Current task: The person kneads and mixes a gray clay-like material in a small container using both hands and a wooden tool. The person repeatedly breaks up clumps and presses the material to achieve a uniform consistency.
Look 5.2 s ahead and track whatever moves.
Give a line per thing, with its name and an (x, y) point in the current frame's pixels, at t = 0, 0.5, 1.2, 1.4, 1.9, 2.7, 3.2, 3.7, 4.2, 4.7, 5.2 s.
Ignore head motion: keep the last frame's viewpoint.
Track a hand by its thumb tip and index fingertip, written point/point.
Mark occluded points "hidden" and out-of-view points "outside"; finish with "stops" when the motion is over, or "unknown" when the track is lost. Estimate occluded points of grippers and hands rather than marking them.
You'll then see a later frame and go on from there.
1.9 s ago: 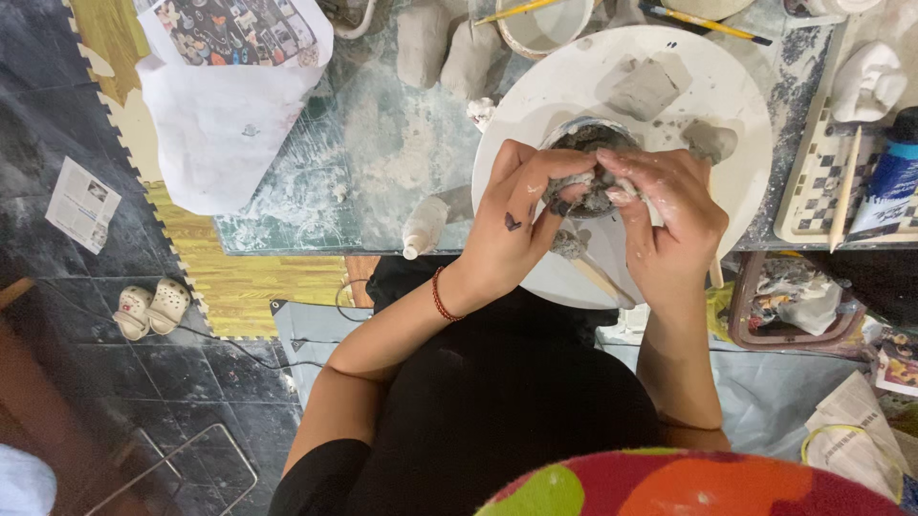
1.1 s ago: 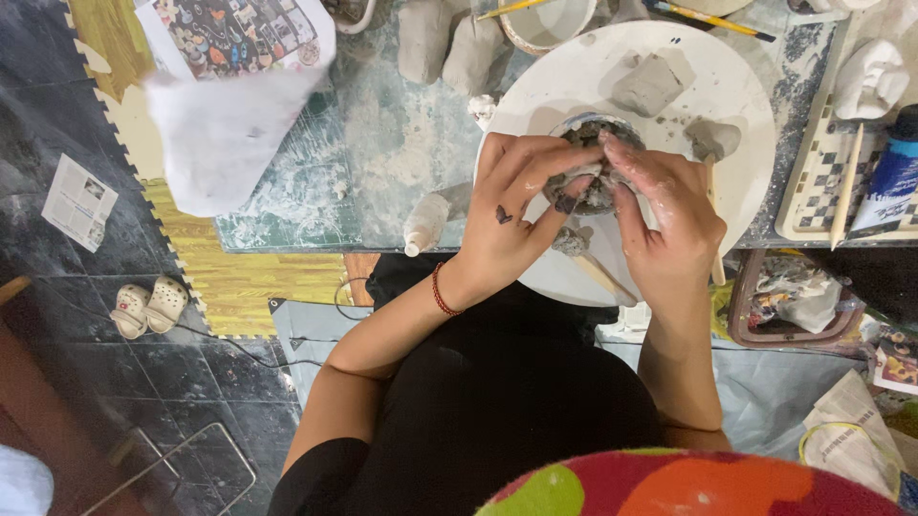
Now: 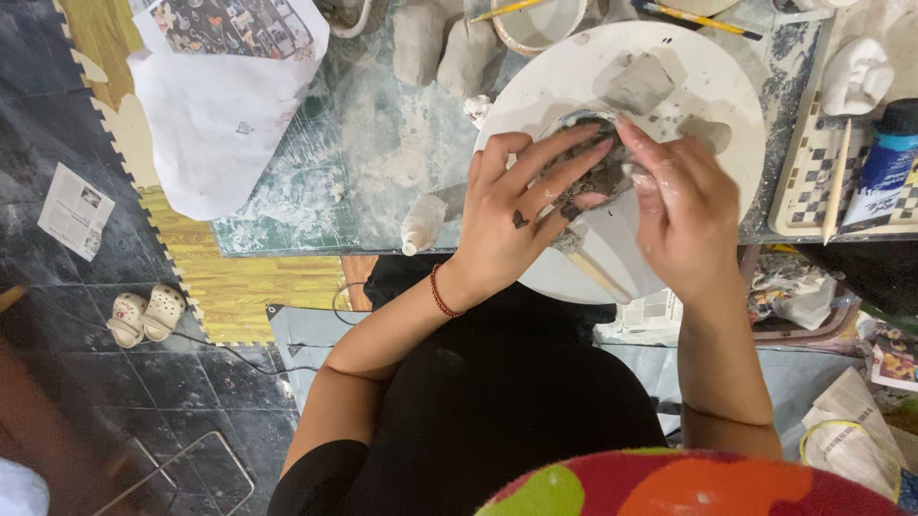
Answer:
gray clay lump: (703, 133) (703, 133) (703, 133) (703, 133) (703, 133) (703, 133) (738, 152) (596, 168) (595, 162) (604, 180) (598, 182)
wooden clay knife: (715, 257) (715, 257) (715, 257) (715, 257) (715, 257) (723, 221) (727, 199) (677, 210) (748, 192) (726, 171) (726, 171)
left hand: (590, 203)/(601, 149) (592, 202)/(603, 163) (598, 193)/(601, 145) (596, 194)/(600, 148) (597, 219)/(594, 201) (587, 162)/(589, 113) (584, 162)/(591, 110) (591, 179)/(610, 130) (592, 185)/(587, 143) (594, 181)/(595, 155) (601, 181)/(595, 161)
right hand: (637, 163)/(624, 125) (624, 173)/(644, 121) (645, 172)/(689, 172) (632, 172)/(667, 181) (619, 192)/(658, 204) (694, 164)/(745, 133) (731, 175)/(750, 143) (622, 198)/(659, 163) (671, 163)/(698, 150) (601, 176)/(617, 181) (622, 172)/(611, 187)

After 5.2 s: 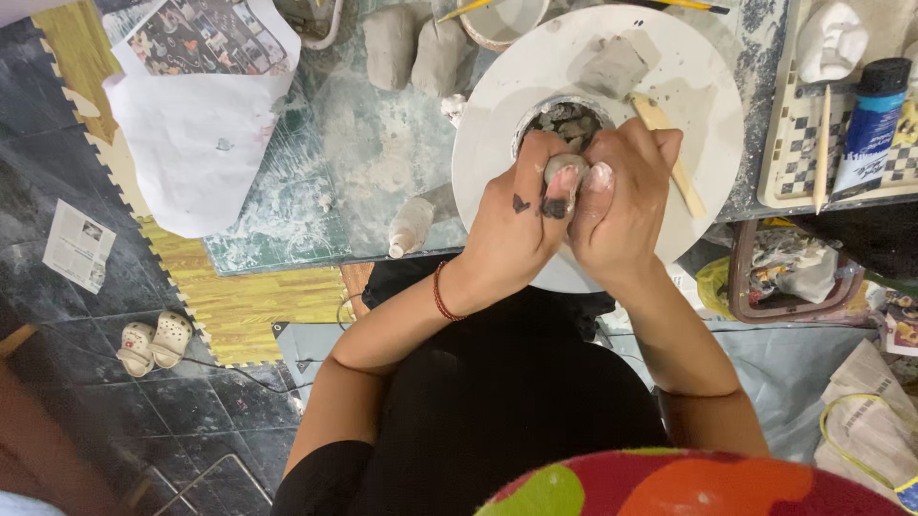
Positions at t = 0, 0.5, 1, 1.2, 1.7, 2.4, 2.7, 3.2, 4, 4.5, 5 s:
gray clay lump: (568, 172) (535, 151) (537, 142) (539, 141) (567, 175) (552, 146) (558, 152) (588, 170) (639, 149) (634, 158) (627, 154)
left hand: (573, 171)/(567, 152) (531, 141)/(538, 128) (539, 138)/(548, 122) (533, 139)/(544, 106) (557, 181)/(536, 181) (558, 161)/(515, 121) (559, 152)/(527, 122) (583, 180)/(577, 149) (583, 166)/(586, 153) (596, 168)/(605, 132) (600, 183)/(613, 125)
right hand: (591, 160)/(586, 176) (593, 149)/(608, 155) (579, 143)/(596, 148) (590, 159)/(589, 139) (585, 161)/(585, 170) (594, 163)/(598, 127) (579, 159)/(587, 135) (587, 170)/(592, 158) (676, 118)/(652, 145) (665, 137)/(641, 150) (668, 139)/(636, 143)

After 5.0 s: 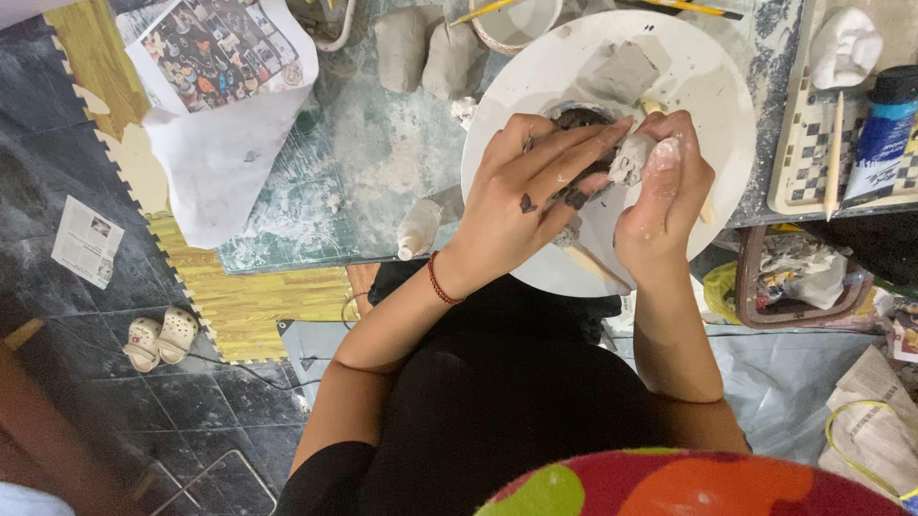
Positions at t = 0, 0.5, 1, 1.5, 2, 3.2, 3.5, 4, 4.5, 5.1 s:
gray clay lump: (631, 158) (604, 168) (605, 164) (649, 156) (623, 162) (601, 174) (610, 179) (567, 155) (559, 155) (556, 156)
left hand: (604, 186)/(618, 129) (616, 182)/(597, 153) (608, 176)/(599, 140) (586, 177)/(596, 160) (579, 179)/(615, 137) (619, 174)/(594, 155) (613, 167)/(597, 167) (557, 137)/(559, 145) (545, 137)/(552, 148) (541, 136)/(552, 147)
right hand: (674, 143)/(641, 146) (625, 164)/(612, 163) (644, 147)/(603, 149) (693, 125)/(655, 139) (665, 137)/(628, 148) (609, 167)/(609, 182) (639, 158)/(623, 180) (601, 151)/(620, 153) (582, 170)/(580, 144) (572, 162)/(586, 167)

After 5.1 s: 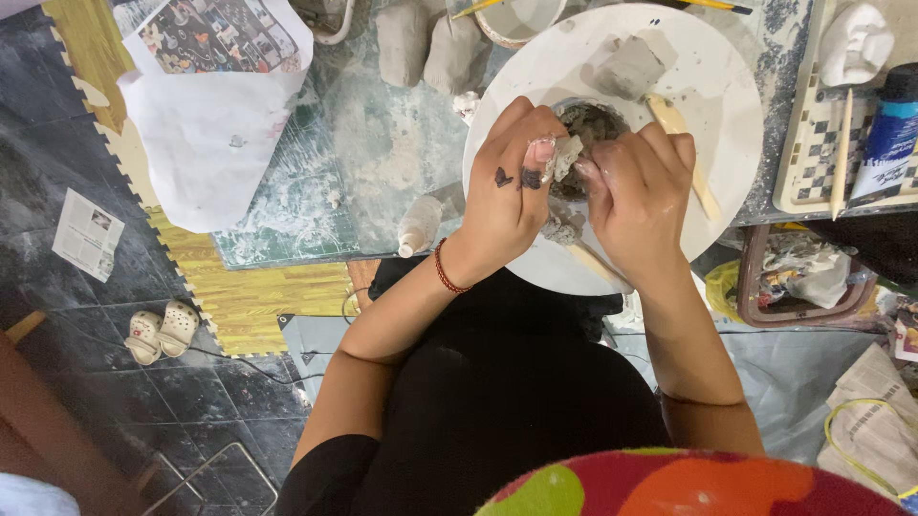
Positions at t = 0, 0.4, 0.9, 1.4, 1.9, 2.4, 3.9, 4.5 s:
gray clay lump: (564, 155) (563, 154) (569, 153) (579, 151) (574, 149) (586, 162) (609, 169) (623, 166)
left hand: (549, 134)/(560, 145) (544, 133)/(558, 145) (557, 132)/(563, 140) (572, 137)/(576, 136) (568, 134)/(570, 133) (591, 161)/(584, 141) (606, 169)/(595, 148) (611, 179)/(605, 146)
right hand: (580, 160)/(594, 165) (587, 164)/(587, 142) (579, 169)/(599, 163) (585, 176)/(615, 171) (576, 161)/(610, 172) (607, 179)/(604, 129) (641, 144)/(621, 151) (659, 143)/(638, 152)

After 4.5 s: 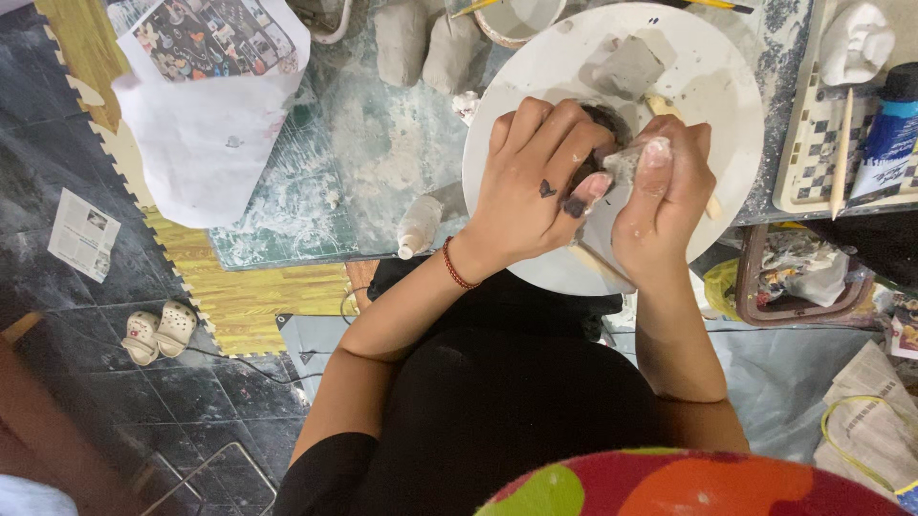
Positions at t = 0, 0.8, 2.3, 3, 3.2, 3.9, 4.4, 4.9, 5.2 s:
gray clay lump: (621, 166) (613, 186) (628, 163) (609, 173) (605, 182) (583, 164) (610, 180) (612, 191) (574, 171)
left hand: (609, 179)/(603, 146) (606, 169)/(618, 149) (596, 163)/(596, 160) (611, 166)/(610, 159) (607, 170)/(598, 167) (572, 150)/(587, 147) (605, 180)/(606, 161) (609, 187)/(612, 172) (580, 172)/(572, 161)
right hand: (656, 143)/(635, 152) (630, 169)/(635, 174) (620, 145)/(639, 152) (631, 143)/(621, 174) (637, 138)/(617, 181) (626, 163)/(626, 146) (618, 169)/(628, 166) (620, 175)/(623, 178) (604, 167)/(630, 171)

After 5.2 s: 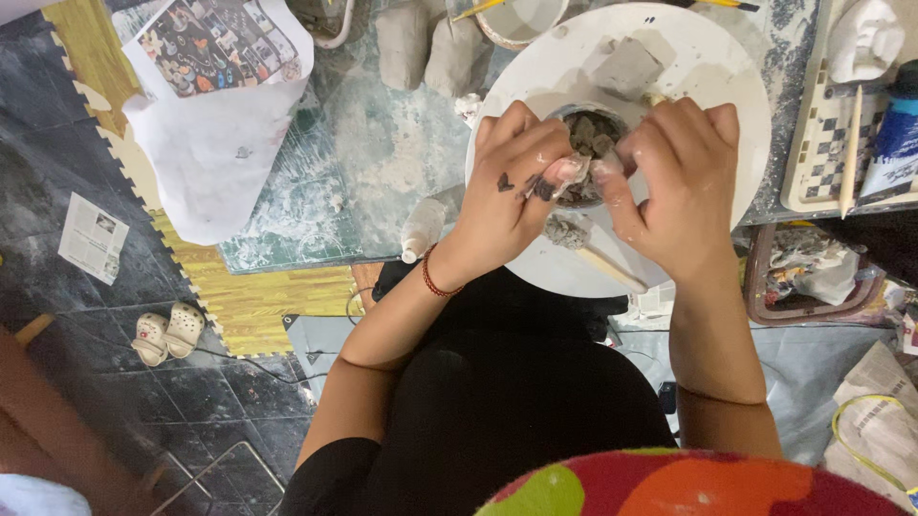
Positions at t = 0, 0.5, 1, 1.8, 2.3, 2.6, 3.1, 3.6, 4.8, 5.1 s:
gray clay lump: (574, 171) (601, 196) (580, 174) hidden hidden hidden hidden hidden hidden hidden
clay-covered wooden spatula: (594, 254) (594, 254) (594, 254) (633, 248) (606, 197) (606, 195) (629, 207) (679, 219) (609, 191) (606, 192)
left hand: (579, 172)/(571, 161) (599, 194)/(592, 185) (589, 181)/(575, 160) (555, 224)/(546, 117) (594, 221)/(552, 103) (592, 218)/(562, 112) (599, 216)/(564, 109) stops
right hand: (605, 167)/(631, 170) (590, 181)/(598, 172) (586, 179)/(609, 154) (633, 266)/(659, 244) (626, 219)/(631, 217) (626, 220)/(632, 216) (656, 228)/(666, 226) (692, 251)/(705, 241) (639, 220)/(638, 213) (637, 221)/(634, 220)

